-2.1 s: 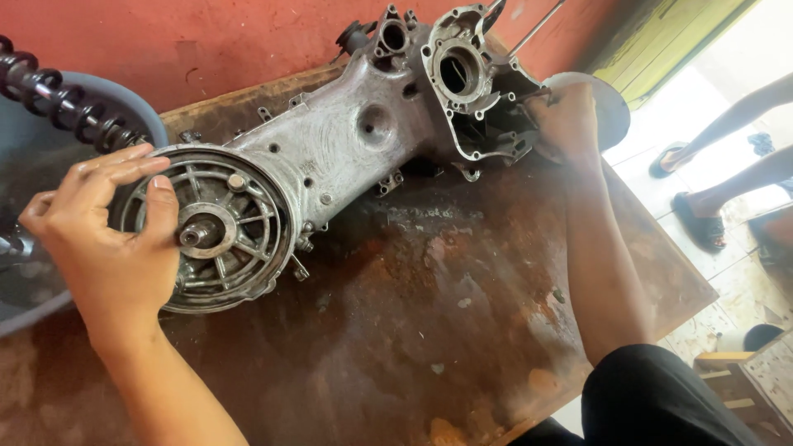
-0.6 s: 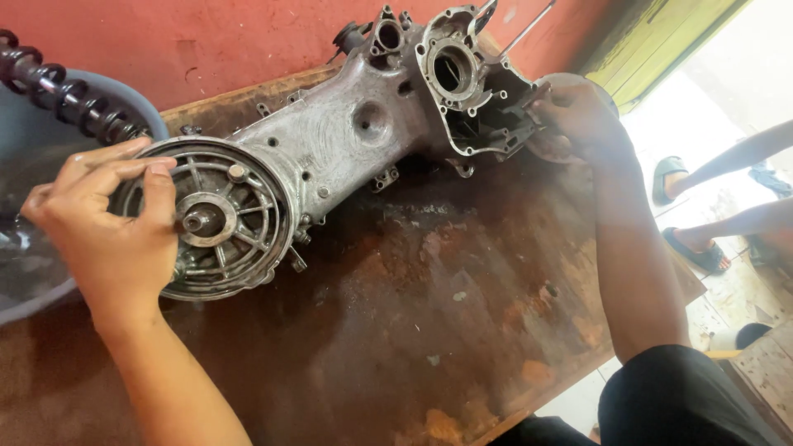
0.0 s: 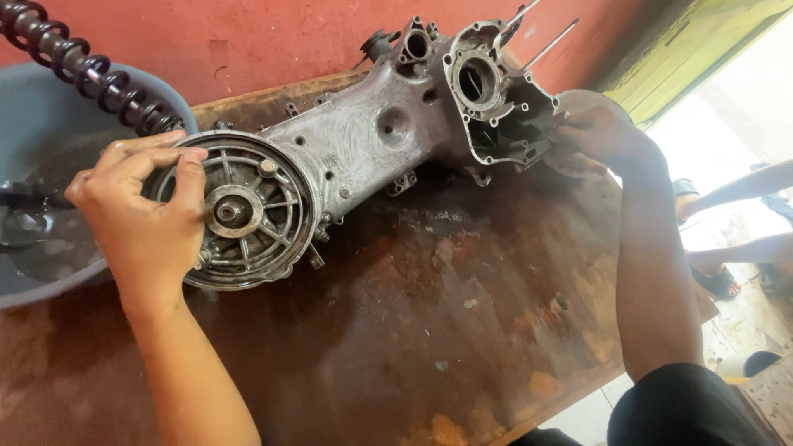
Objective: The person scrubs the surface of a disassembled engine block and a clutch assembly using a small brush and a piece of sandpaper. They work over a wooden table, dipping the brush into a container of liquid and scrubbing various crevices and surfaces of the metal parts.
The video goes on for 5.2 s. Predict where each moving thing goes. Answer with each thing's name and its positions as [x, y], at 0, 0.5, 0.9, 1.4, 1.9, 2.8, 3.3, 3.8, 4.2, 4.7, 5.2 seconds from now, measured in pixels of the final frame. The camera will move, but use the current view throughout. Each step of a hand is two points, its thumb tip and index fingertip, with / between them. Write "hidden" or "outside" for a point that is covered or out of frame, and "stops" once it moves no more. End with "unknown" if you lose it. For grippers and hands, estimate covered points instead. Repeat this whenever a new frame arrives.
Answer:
small piece of sandpaper: [554, 121] [552, 118] [547, 116] [556, 119] [587, 123] [607, 113] [539, 83] [525, 104] [518, 102] [553, 147] [553, 122]
left hand: [189, 160]/[189, 159] [190, 157]/[189, 152] [192, 155]/[195, 147] [187, 157]/[189, 151] [185, 156]/[186, 139] unknown
right hand: [558, 133]/[553, 132] [553, 118]/[545, 136] [544, 137]/[544, 121] [549, 152]/[555, 130] [613, 97]/[584, 105] [610, 118]/[606, 110] [544, 87]/[536, 90] [528, 113]/[526, 126] [527, 112]/[525, 122] [561, 146]/[557, 150] [547, 125]/[538, 113]

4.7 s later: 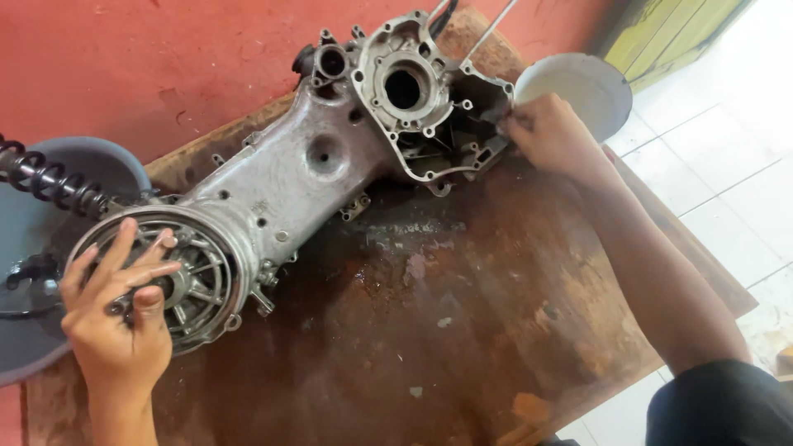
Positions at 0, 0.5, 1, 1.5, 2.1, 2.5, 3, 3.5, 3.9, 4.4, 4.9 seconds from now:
small piece of sandpaper: [503, 119] [495, 91] [450, 96] [471, 95] [443, 57] [442, 86] [453, 55] [441, 75] [436, 73] [441, 74] [452, 71]
left hand: [158, 278]/[175, 270] [157, 312]/[166, 311] [152, 310]/[155, 314] [136, 319]/[149, 310] [141, 282]/[151, 255] [147, 277]/[163, 278] [138, 265]/[161, 274] [147, 270]/[169, 277] [165, 297]/[182, 293] [159, 280]/[178, 285] [151, 279]/[169, 285]
right hand: [509, 117]/[511, 121] [489, 97]/[478, 86] [468, 119]/[451, 94] [474, 105]/[457, 94] [448, 60]/[437, 52] [452, 81]/[440, 64] [457, 60]/[454, 42] [451, 72]/[444, 55] [448, 79]/[438, 56] [446, 85]/[439, 56] [452, 92]/[449, 60]

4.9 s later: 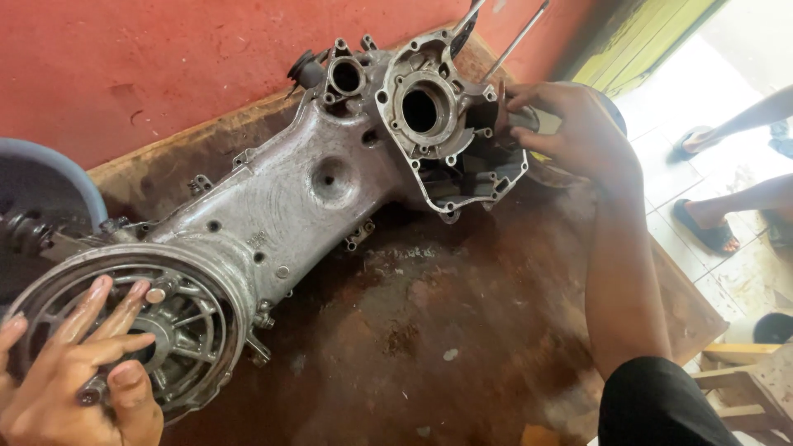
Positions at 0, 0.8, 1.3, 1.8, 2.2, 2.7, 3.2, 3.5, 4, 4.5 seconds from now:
small piece of sandpaper: [518, 118] [503, 110] [507, 110] [538, 102] [532, 147] [510, 172] [499, 164] [492, 151] [499, 166] [509, 165]
left hand: [129, 349]/[144, 346] [139, 348]/[147, 358] [136, 343]/[147, 353] [136, 347]/[148, 352] [134, 341]/[149, 358] [148, 344]/[154, 354] [133, 349]/[143, 359] [132, 350]/[144, 359] [134, 347]/[141, 359] [120, 350]/[142, 363]
right hand: [513, 140]/[518, 105] [512, 113]/[513, 104] [513, 114]/[519, 98] [554, 116]/[538, 95] [546, 163]/[529, 137] [526, 188]/[515, 162] [515, 179]/[498, 157] [500, 177]/[493, 158] [515, 174]/[506, 162] [535, 185]/[505, 158]

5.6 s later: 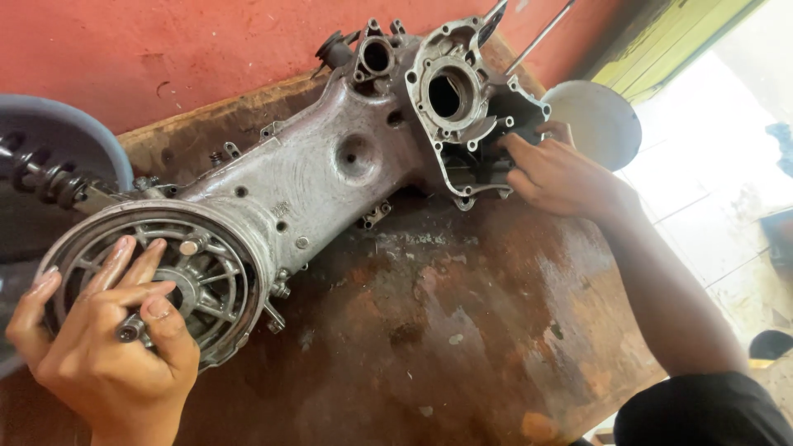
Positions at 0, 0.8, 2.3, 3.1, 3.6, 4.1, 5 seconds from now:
small piece of sandpaper: [502, 149] [494, 151] [487, 155] [503, 159] [498, 148] [519, 146] [508, 151]
left hand: [140, 307]/[150, 314] [144, 293]/[140, 308] [150, 284]/[146, 297] [145, 288]/[147, 295] [144, 276]/[148, 294] [145, 286]/[150, 302] [140, 280]/[142, 297]
right hand: [515, 170]/[502, 147] [503, 165]/[509, 158] [486, 159]/[503, 164] [509, 148]/[500, 156] [505, 139]/[506, 148] [526, 153]/[508, 137] [502, 156]/[501, 143]

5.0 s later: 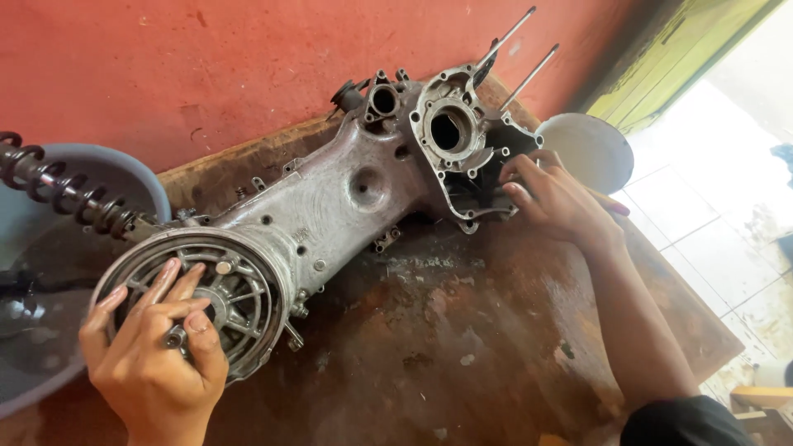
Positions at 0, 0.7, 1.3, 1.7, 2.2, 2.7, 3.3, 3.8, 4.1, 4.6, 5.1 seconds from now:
small piece of sandpaper: [511, 183] [507, 180] [504, 177] [510, 176] [515, 192] [525, 176] [502, 182] [499, 187] [496, 178] [509, 171] [518, 183]
left hand: [189, 300]/[188, 315] [185, 315]/[191, 331] [186, 310]/[188, 324] [183, 307]/[190, 324] [180, 314]/[189, 321] [185, 314]/[190, 326] [194, 303]/[193, 319] [192, 307]/[195, 322] [193, 309]/[195, 319] [196, 309]/[199, 322] [202, 302]/[199, 315]
right hand: [504, 188]/[503, 176] [509, 182]/[503, 178] [519, 182]/[504, 173] [519, 189]/[512, 168] [529, 200]/[508, 172] [534, 191]/[526, 167] [511, 182]/[510, 174] [505, 190]/[502, 189] [497, 181]/[500, 184] [518, 172]/[509, 166] [536, 189]/[521, 174]

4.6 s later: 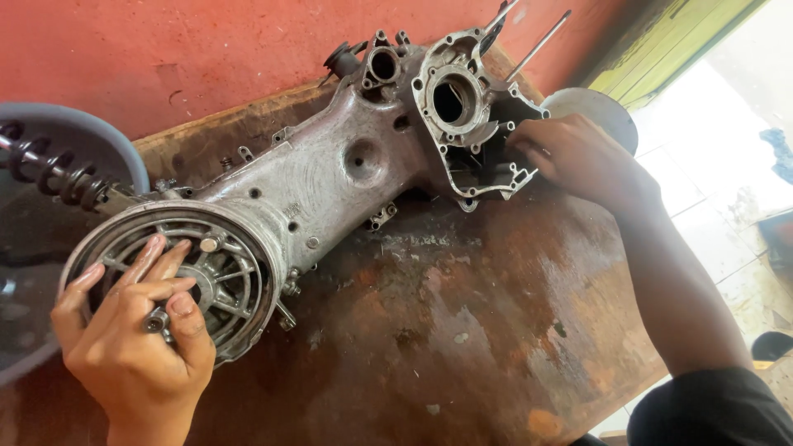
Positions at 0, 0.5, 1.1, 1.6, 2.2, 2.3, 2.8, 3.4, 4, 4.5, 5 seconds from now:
small piece of sandpaper: [512, 149] [524, 161] [304, 196] [312, 128] [236, 150] [197, 189] [239, 191] [248, 235] [259, 324] [256, 288] [253, 326]
left hand: [172, 292]/[177, 305] [179, 284]/[177, 298] [176, 293]/[175, 299] [177, 296]/[173, 301] [176, 296]/[168, 300] [178, 297]/[170, 300] [186, 316]/[174, 293] [47, 349]/[129, 277] [77, 320]/[139, 289] stops
right hand: [522, 149]/[512, 143] [543, 168]/[526, 152] [334, 261]/[310, 213] [321, 206]/[304, 155] [270, 203]/[232, 169] [263, 218]/[210, 187] [305, 289]/[246, 222] [297, 298]/[255, 275] [279, 315]/[239, 283] [292, 308]/[239, 283] [299, 338]/[247, 324]

